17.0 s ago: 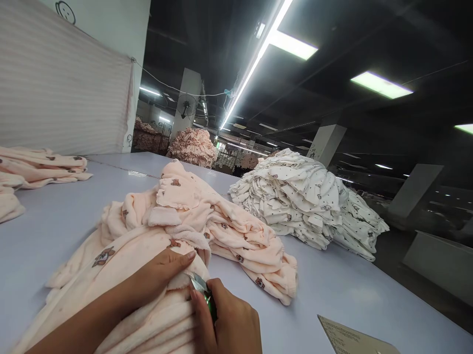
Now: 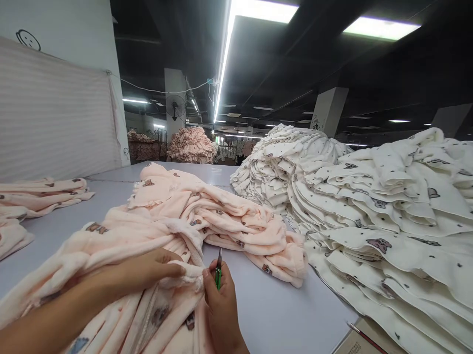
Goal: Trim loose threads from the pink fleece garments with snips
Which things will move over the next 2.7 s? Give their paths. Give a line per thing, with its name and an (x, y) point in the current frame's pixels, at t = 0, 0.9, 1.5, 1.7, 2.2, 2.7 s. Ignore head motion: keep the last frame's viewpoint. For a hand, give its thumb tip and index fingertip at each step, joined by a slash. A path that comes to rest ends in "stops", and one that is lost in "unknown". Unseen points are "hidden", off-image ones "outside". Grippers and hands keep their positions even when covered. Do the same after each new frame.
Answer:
green thread snips: (219, 270) (197, 292) (195, 287) (176, 271) (207, 277) (195, 262)
bunch of pink fleece garments: (133, 285) (126, 290) (131, 282) (129, 282) (130, 286) (110, 282)
left hand: (185, 270)/(178, 280) (190, 264)/(180, 282) (178, 211)/(156, 233) (178, 208)/(160, 232) (177, 207)/(157, 230) outside/(161, 315)
right hand: (206, 268)/(207, 273) (189, 286)/(189, 301) (186, 281)/(183, 288) (169, 280)/(168, 273) (198, 265)/(201, 295) (183, 254)/(187, 271)

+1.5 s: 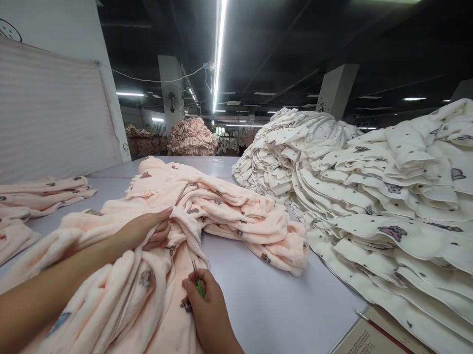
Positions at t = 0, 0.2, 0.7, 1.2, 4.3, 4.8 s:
green thread snips: (198, 281) (179, 265) (208, 273) (195, 258) (160, 344) (214, 347)
bunch of pink fleece garments: (129, 280) (128, 280) (125, 286) (106, 282) (182, 302) (170, 324)
left hand: (175, 205)/(153, 230) (175, 202)/(157, 229) (173, 201)/(153, 226) outside/(164, 311) outside outside
right hand: (188, 275)/(186, 282) (171, 274)/(170, 267) (197, 261)/(203, 291) (182, 250)/(187, 268) outside/(152, 345) (209, 349)/(192, 326)

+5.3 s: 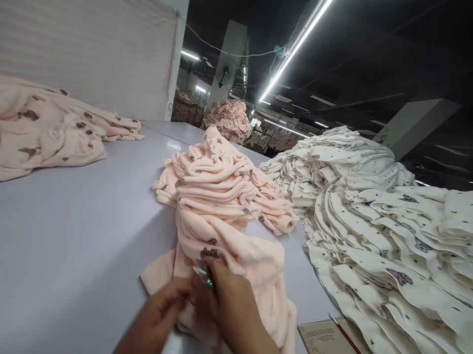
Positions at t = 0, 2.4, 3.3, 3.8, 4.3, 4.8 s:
green thread snips: (205, 277) (199, 268) (241, 290) (199, 273) (208, 295) (210, 312)
bunch of pink fleece garments: (225, 246) (226, 254) (230, 252) (237, 262) stops
left hand: (187, 294)/(191, 287) (186, 313)/(192, 294) (211, 322)/(212, 289) (169, 287)/(164, 280) unknown
right hand: (210, 295)/(194, 268) (197, 277)/(184, 270) (212, 291)/(211, 261) (204, 284)/(191, 266) (184, 311)/(190, 281) (202, 318)/(189, 299)

